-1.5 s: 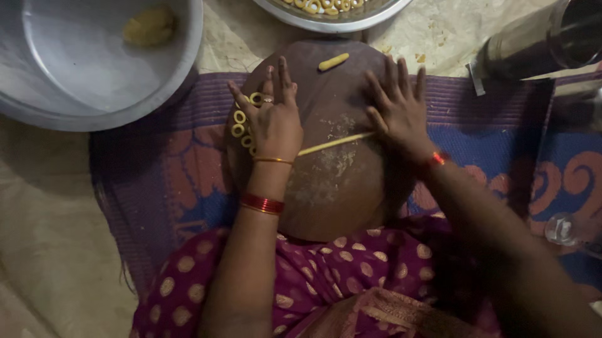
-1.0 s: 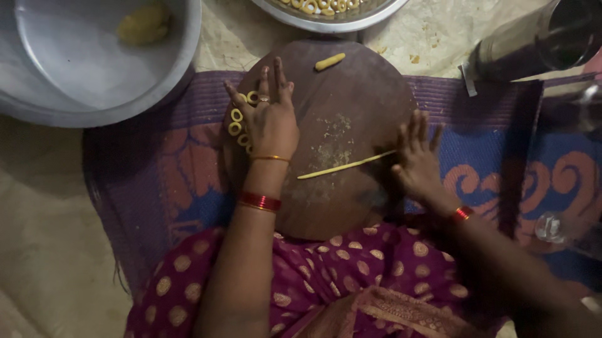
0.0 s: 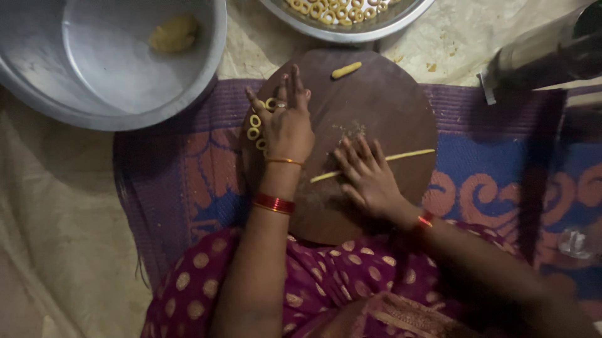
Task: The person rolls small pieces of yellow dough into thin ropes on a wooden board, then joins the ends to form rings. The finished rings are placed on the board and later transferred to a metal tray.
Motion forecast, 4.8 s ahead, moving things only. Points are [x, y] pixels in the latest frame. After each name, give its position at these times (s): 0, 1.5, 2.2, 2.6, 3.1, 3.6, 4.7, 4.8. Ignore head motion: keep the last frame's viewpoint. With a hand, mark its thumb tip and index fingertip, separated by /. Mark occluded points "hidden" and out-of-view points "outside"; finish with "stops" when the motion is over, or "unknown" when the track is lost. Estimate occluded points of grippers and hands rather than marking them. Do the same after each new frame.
long thin yellow dough rope: [373, 161] [368, 163] [368, 173] [373, 165] [379, 141] [386, 132] [378, 149] [378, 149]
left hand: [306, 105]/[293, 65] [317, 103]/[308, 67] [327, 144]/[319, 141] [320, 164]/[321, 164] [353, 149]/[353, 146] [355, 153]/[357, 157] [361, 142]/[361, 133] [363, 146]/[365, 134]
right hand: [340, 187]/[339, 150] [305, 189]/[307, 149] [367, 154]/[389, 122] [390, 140]/[377, 137] [378, 150]/[372, 143] [387, 136]/[392, 126] [374, 151]/[370, 146] [375, 149]/[369, 146]

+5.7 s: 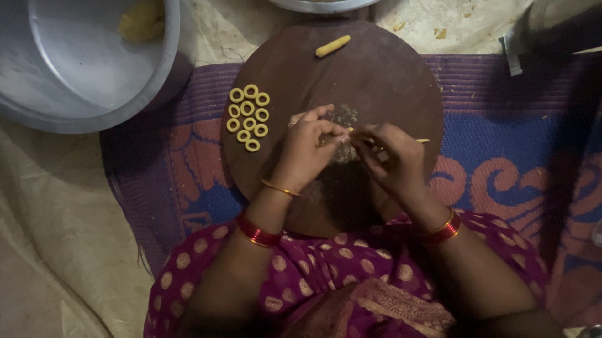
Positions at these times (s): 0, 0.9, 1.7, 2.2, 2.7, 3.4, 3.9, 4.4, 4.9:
long thin yellow dough rope: [372, 140] [382, 133] [386, 139] [383, 140] [382, 142] [379, 142] [369, 141] [369, 130] [369, 135]
yellow dough ring: [349, 131] [351, 134] [292, 96] [277, 87] stops
left hand: [346, 140]/[344, 132] [347, 137]/[347, 138] [295, 101]/[294, 101] [273, 93]/[279, 90] [284, 93]/[278, 93] [335, 121]/[336, 115] [347, 136]/[349, 129] [349, 146]/[350, 149] [347, 138]/[352, 132]
right hand: [354, 141]/[358, 131] [380, 121]/[380, 114] [372, 128]/[374, 122] [369, 129]/[372, 124] [369, 132]/[370, 125] [363, 140]/[362, 131] [359, 147]/[362, 130] [370, 136]/[368, 118] [364, 136]/[363, 127]

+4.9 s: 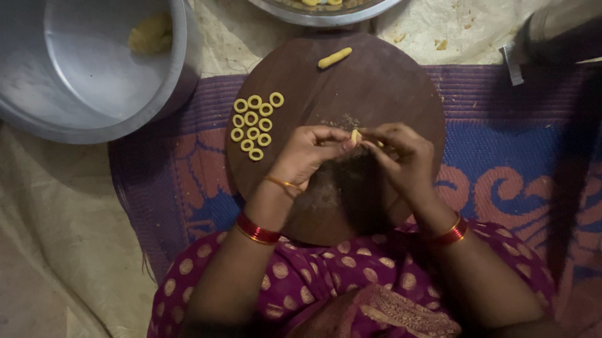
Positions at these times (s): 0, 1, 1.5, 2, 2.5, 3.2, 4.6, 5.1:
long thin yellow dough rope: [372, 141] [373, 140] [374, 140] [380, 131] [377, 133] [379, 132] [369, 145] [369, 147]
yellow dough ring: hidden [362, 130] [358, 128] [353, 124] [354, 130] [284, 112] [279, 114] [279, 114]
left hand: [350, 144]/[355, 137] [354, 146]/[364, 131] [356, 129]/[354, 126] [350, 131]/[354, 122] [356, 140]/[357, 131] [290, 114]/[283, 116] [351, 135]/[349, 128] [352, 137]/[354, 132]
right hand: [367, 142]/[366, 132] [366, 143]/[363, 137] [371, 143]/[366, 141] [382, 131]/[377, 129] [379, 133]/[374, 132] [381, 132]/[376, 131] [362, 154]/[365, 138] [364, 153]/[365, 138]

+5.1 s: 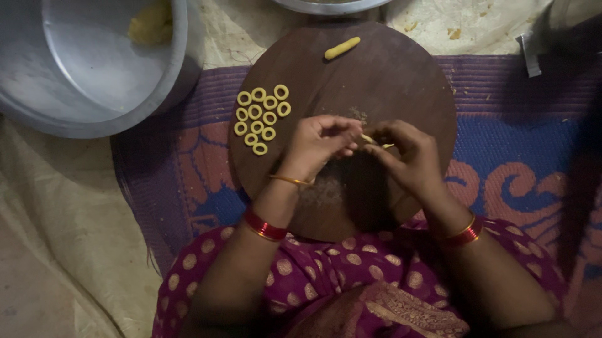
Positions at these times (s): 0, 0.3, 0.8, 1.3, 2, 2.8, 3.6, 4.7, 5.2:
long thin yellow dough rope: [374, 142] [374, 141] [366, 132] [366, 132] [372, 123] [367, 134] [386, 122] [388, 128] [387, 128]
left hand: [357, 131]/[359, 125] [356, 135]/[358, 124] [352, 135]/[353, 137] [356, 143]/[360, 148] [353, 138]/[358, 134] [356, 131]/[358, 117] [349, 127]/[352, 119] [359, 137]/[360, 120] [353, 123]/[358, 111]
right hand: [369, 148]/[370, 132] [366, 146]/[370, 125] [377, 136]/[375, 122] [382, 135]/[369, 116] [378, 127]/[380, 114] [368, 139]/[370, 131] [388, 124]/[384, 123] stops

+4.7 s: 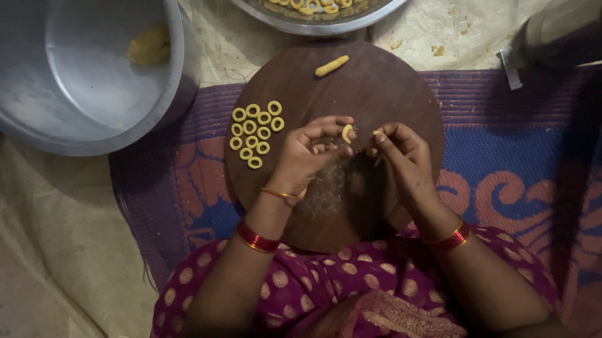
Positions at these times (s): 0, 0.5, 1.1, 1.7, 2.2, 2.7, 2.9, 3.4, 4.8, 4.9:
long thin yellow dough rope: [378, 143] [377, 143] [378, 142] [378, 144] [366, 141] [357, 149] stops
yellow dough ring: [348, 134] [348, 133] [324, 141] [283, 136] stops
left hand: [350, 152]/[351, 136] [344, 138]/[349, 127] [324, 144]/[321, 140] [281, 134]/[275, 136] [314, 133]/[306, 131] [341, 144]/[340, 131] [339, 144]/[346, 140] [351, 160]/[353, 161] [342, 143]/[349, 137] [345, 145]/[349, 134]
right hand: [380, 136]/[375, 135] [378, 136]/[373, 136] [378, 136]/[373, 137] [376, 137]/[373, 138] [365, 149]/[362, 138] [361, 154]/[363, 129] [364, 152]/[363, 141] [367, 150]/[362, 137] [357, 155]/[358, 143] [359, 153]/[360, 145]

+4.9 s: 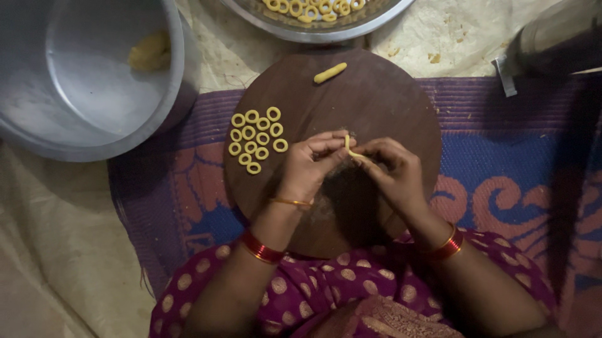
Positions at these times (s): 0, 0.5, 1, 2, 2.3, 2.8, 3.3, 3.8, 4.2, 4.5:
long thin yellow dough rope: [356, 155] [363, 150] [375, 142] [372, 146] [375, 146] [373, 148] [370, 142] [363, 146] [361, 154] [364, 152]
yellow dough ring: [347, 143] [354, 143] [340, 132] [350, 141] [354, 159] [298, 122] [297, 121] [296, 124] stops
left hand: [346, 152]/[350, 141] [348, 153]/[355, 142] [337, 138]/[344, 132] [349, 153]/[353, 142] [353, 165]/[350, 157] [303, 126]/[298, 127] [302, 128]/[295, 126] [316, 124]/[310, 120] [351, 154]/[354, 145] [348, 151]/[353, 149]
right hand: [359, 159]/[360, 151] [363, 155]/[359, 149] [381, 139]/[374, 137] [375, 143]/[369, 141] [378, 143]/[373, 141] [375, 144]/[370, 142] [381, 141]/[369, 137] [368, 154]/[369, 137] [363, 158]/[369, 139] [367, 155]/[367, 148]

